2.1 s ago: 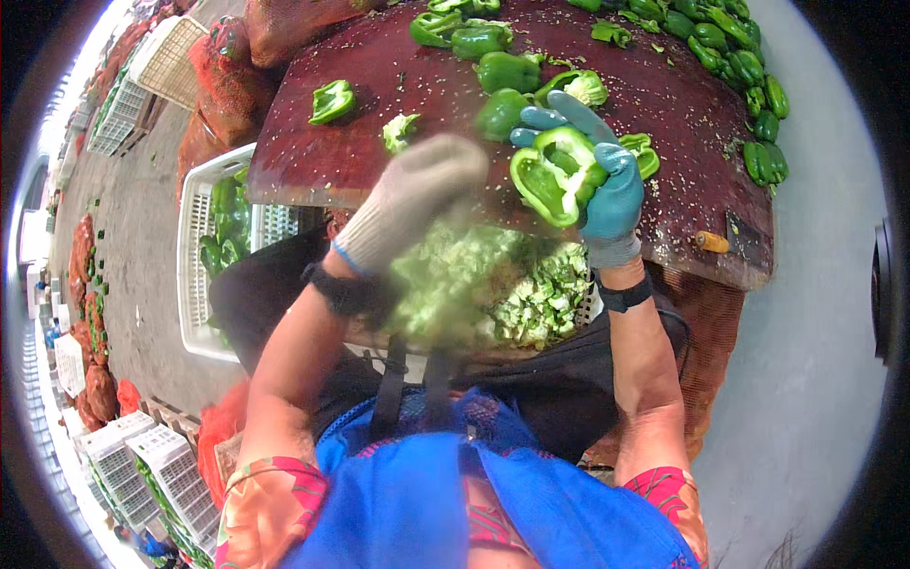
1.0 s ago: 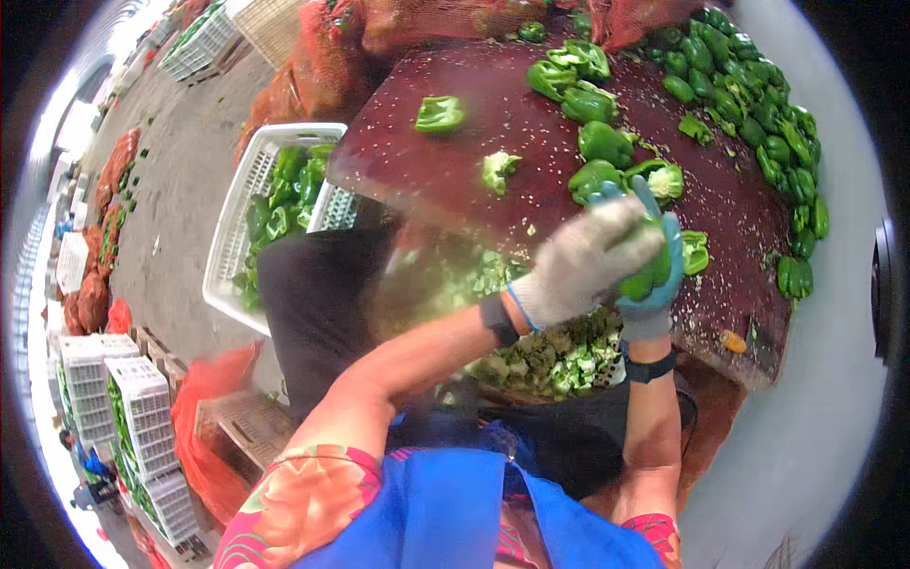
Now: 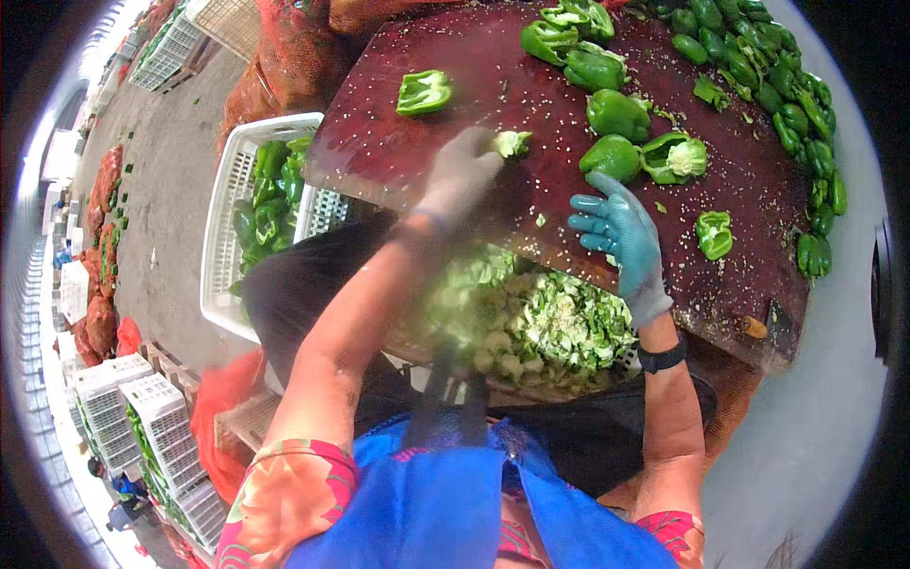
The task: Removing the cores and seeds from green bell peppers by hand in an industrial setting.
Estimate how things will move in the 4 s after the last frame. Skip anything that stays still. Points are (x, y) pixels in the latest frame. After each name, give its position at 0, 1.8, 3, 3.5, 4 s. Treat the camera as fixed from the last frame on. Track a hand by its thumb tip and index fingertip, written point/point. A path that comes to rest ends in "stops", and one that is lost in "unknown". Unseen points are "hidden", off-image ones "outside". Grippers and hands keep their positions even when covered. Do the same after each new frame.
hollow green pepper half: (424, 92) (424, 92) (571, 187) (561, 182) (600, 188)
left hand: (500, 153)/(492, 138) (492, 239)/(505, 224) (578, 241)/(574, 213) (573, 226)/(570, 199) (531, 288)/(542, 260)
right hand: (613, 195)/(593, 177) (619, 195)/(603, 174) (592, 195)/(576, 185) (589, 197)/(574, 186) (632, 191)/(607, 173)

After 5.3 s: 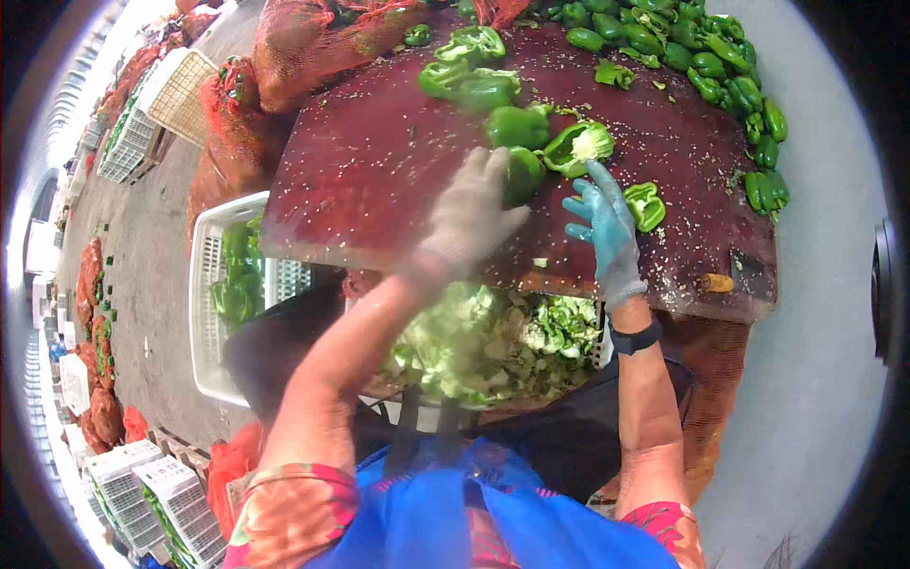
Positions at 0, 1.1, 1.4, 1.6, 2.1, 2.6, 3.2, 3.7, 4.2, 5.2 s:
round green pepper with stem: (520, 174) (388, 169) stops
large green pepper half: (579, 147) (579, 147) (579, 131) (588, 131) (590, 202) (558, 221) (524, 242) (516, 222) (515, 231) (513, 239)
left hand: (520, 202)/(504, 155) (500, 169)/(485, 138) (613, 145)/(579, 141) (613, 146)/(580, 133) (601, 231)/(599, 202) (559, 235)/(569, 215) (502, 204)/(541, 213) (531, 252)/(529, 224) (513, 233)/(519, 221) (489, 225)/(502, 254)
right hand: (591, 183)/(588, 165) (692, 200)/(675, 181) (697, 198)/(682, 178) (702, 197)/(685, 177) (588, 197)/(609, 178) (579, 208)/(565, 173) (539, 213)/(518, 183) (536, 202)/(523, 174) (524, 220)/(501, 206) (520, 205)/(493, 194)

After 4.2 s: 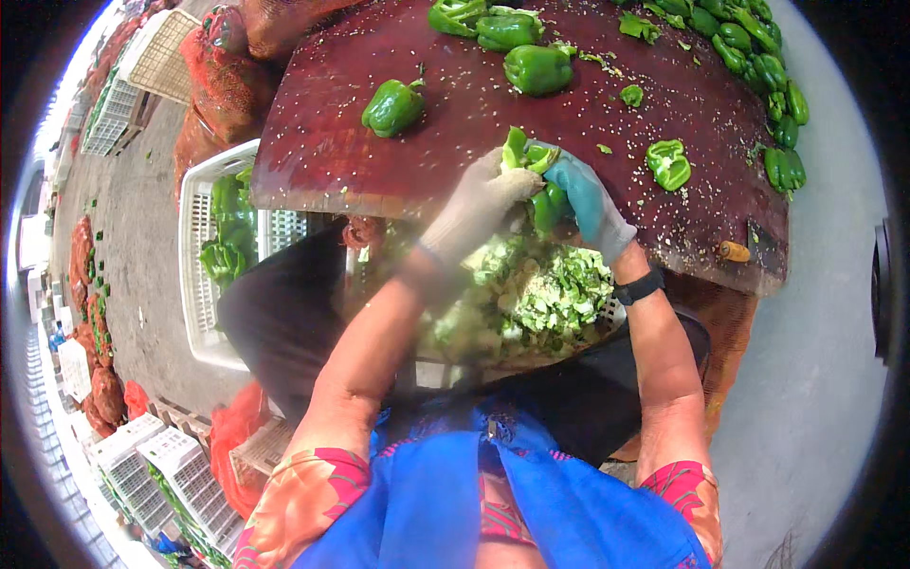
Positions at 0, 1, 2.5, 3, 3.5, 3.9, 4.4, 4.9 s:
large green pepper half: (536, 178) (535, 187) (626, 187) (624, 194) (515, 87) (491, 71) hidden hidden
pale seedy pepper core: hidden hidden hidden (475, 142) (475, 142) (475, 142) (475, 142) (497, 125)
left hand: (535, 180)/(541, 167) (511, 170)/(524, 203) (563, 134)/(568, 121) (601, 205)/(608, 175) (499, 143)/(465, 76) (437, 107)/(431, 46) (360, 155)/(356, 146) (490, 140)/(492, 124)
right hand: (547, 167)/(520, 150) (545, 150)/(513, 136) (665, 144)/(603, 94) (667, 147)/(606, 91) (667, 121)/(625, 103) (696, 127)/(659, 101) (650, 125)/(617, 109) (584, 149)/(575, 114)

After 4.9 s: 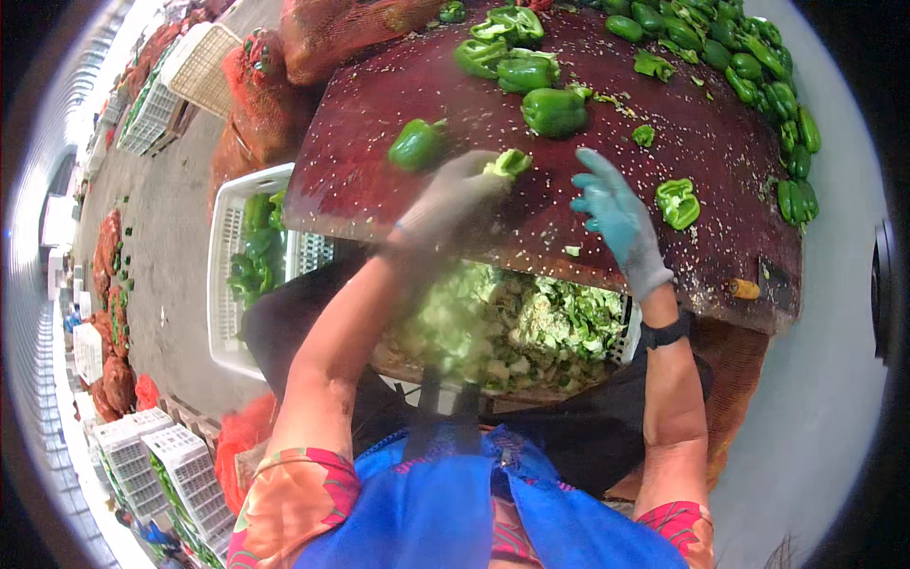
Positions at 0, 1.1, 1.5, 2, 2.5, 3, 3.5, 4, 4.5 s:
small green pepper sliver: hidden (574, 175) (523, 194) hidden hidden hidden hidden hidden hidden
small green pepper half: (677, 203) (677, 203) (677, 203) (677, 203) (677, 203) (687, 207) (675, 199) (650, 194) (623, 172)
left hand: (504, 179)/(507, 163) (523, 288)/(535, 260) (515, 197)/(519, 192) (316, 191)/(316, 180) (665, 193)/(657, 179) (669, 202)/(661, 197) (666, 215)/(663, 211) (588, 311)/(595, 300) (594, 167)/(584, 101)
right hand: (591, 187)/(584, 153) (602, 178)/(568, 162) (564, 201)/(532, 178) (562, 211)/(538, 208) (527, 279)/(529, 277) (665, 261)/(658, 258) (680, 204)/(669, 214) (665, 190)/(647, 188) (657, 183)/(663, 136)

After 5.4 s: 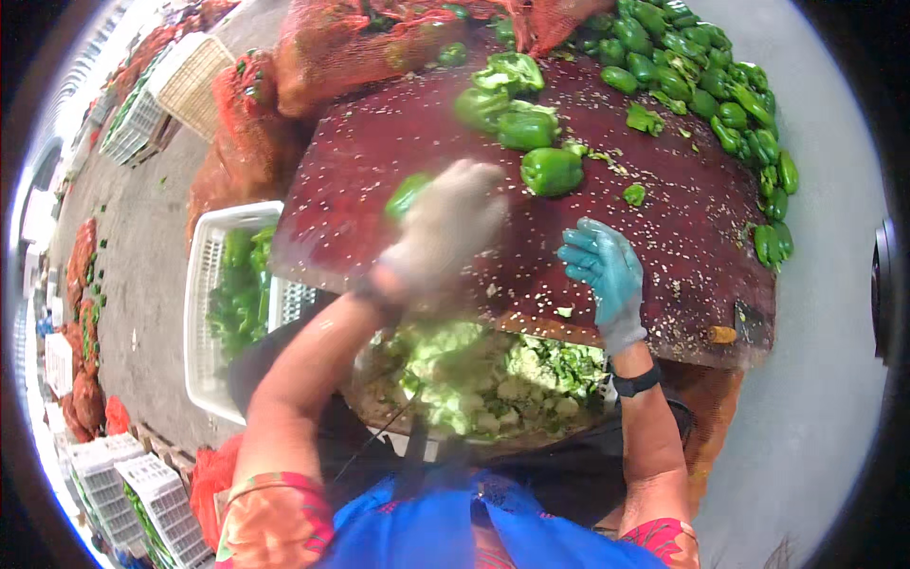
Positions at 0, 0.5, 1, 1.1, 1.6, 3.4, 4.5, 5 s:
long green pepper: (552, 171) (564, 193) (614, 226) stops
split green pepper: (526, 127) (526, 127) (529, 116) (529, 116) (559, 226) (539, 275) (539, 242) (511, 283)
left hand: (489, 195)/(488, 176) (559, 215)/(538, 184) (523, 135)/(523, 103) (523, 134)/(521, 102) (547, 232)/(558, 209) (522, 267)/(522, 243) (521, 239)/(494, 196) (558, 229)/(547, 218)
right hand: (603, 233)/(581, 220) (619, 222)/(599, 213) (582, 246)/(563, 233) (585, 245)/(565, 233) (560, 258)/(589, 203) (539, 242)/(537, 229) (596, 207)/(591, 186) (592, 205)/(583, 189)

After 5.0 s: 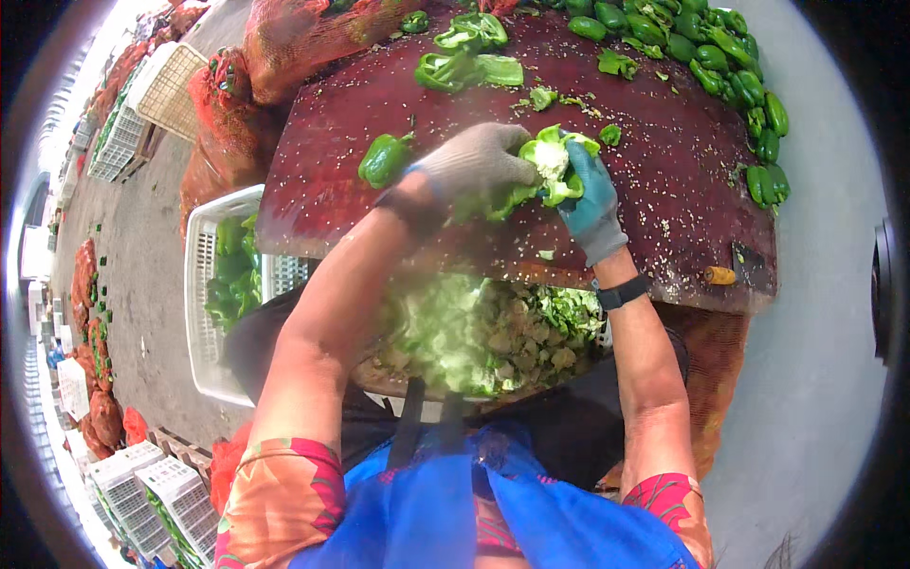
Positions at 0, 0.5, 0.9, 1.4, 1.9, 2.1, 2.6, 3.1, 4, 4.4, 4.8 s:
pepper top with core: (556, 162) (558, 170) (553, 190) (565, 173) (583, 176) (591, 181) (581, 191) (561, 185) (497, 182) (471, 211) (504, 206)
curved green pepper piece: hidden hidden hidden hidden hidden hidden hidden hidden (575, 202) (550, 180) (549, 167)
left hand: (535, 173)/(525, 165) (530, 180)/(518, 163) (520, 172)/(520, 161) (552, 159)/(537, 137) (520, 148)/(521, 145) (509, 158)/(515, 147) (568, 209)/(555, 193) (565, 212)/(538, 167) (468, 181)/(491, 179) (443, 205)/(481, 198) (481, 206)/(509, 219)
right hand: (572, 151)/(562, 137) (558, 164)/(552, 150) (558, 161)/(552, 165) (571, 151)/(559, 147) (599, 150)/(568, 137) (609, 147)/(569, 129) (589, 164)/(570, 143) (567, 169)/(558, 150) (568, 163)/(555, 148) (539, 161)/(570, 129) (523, 213)/(508, 178)

